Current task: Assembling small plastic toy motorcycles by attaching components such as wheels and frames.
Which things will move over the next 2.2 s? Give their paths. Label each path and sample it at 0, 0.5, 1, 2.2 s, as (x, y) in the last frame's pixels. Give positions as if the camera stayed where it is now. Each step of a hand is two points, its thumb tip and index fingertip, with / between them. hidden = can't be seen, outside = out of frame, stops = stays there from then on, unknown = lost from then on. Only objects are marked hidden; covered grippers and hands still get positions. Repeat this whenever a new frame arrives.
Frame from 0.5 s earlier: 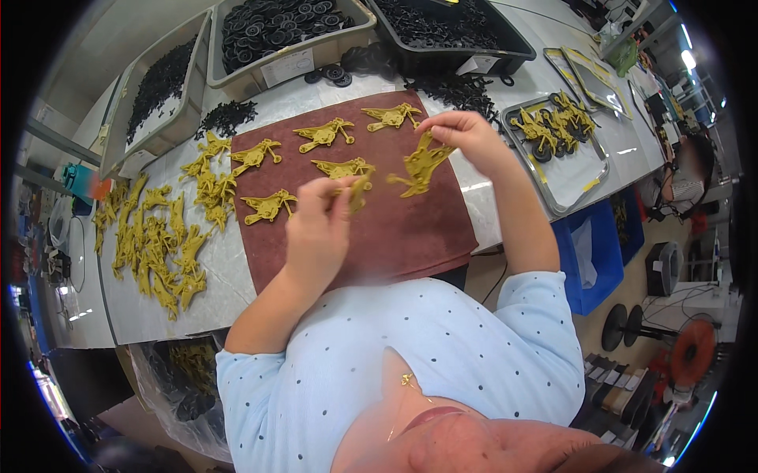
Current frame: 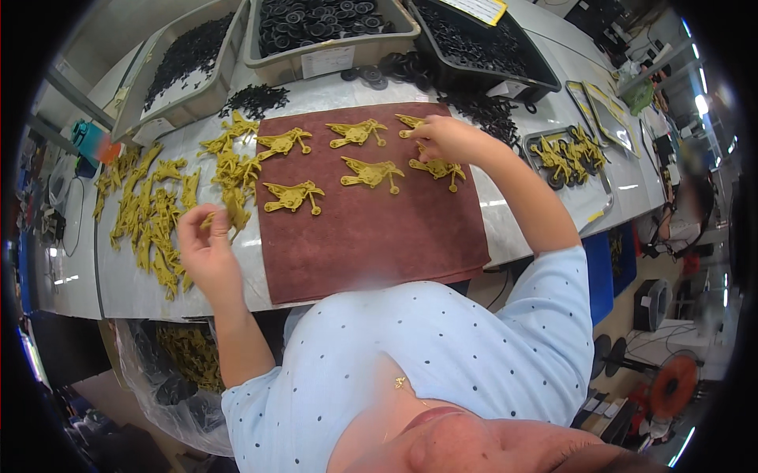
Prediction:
yellow plastic motorcycle frame: (438, 168) (422, 174) (407, 186) (407, 186)
yellow plastic motorcycle part: (210, 220) (195, 250) (184, 278) (184, 278)
yellow plastic motorcycle part: (237, 213) (237, 213) (213, 223) (273, 249)
left hand: (220, 210)/(213, 208) (189, 194)/(182, 200) (208, 214)/(199, 200) (244, 222)/(242, 212)
right hand: (424, 163)/(413, 144) (455, 186)/(438, 155) (435, 191)/(426, 160) (250, 238)/(241, 209)

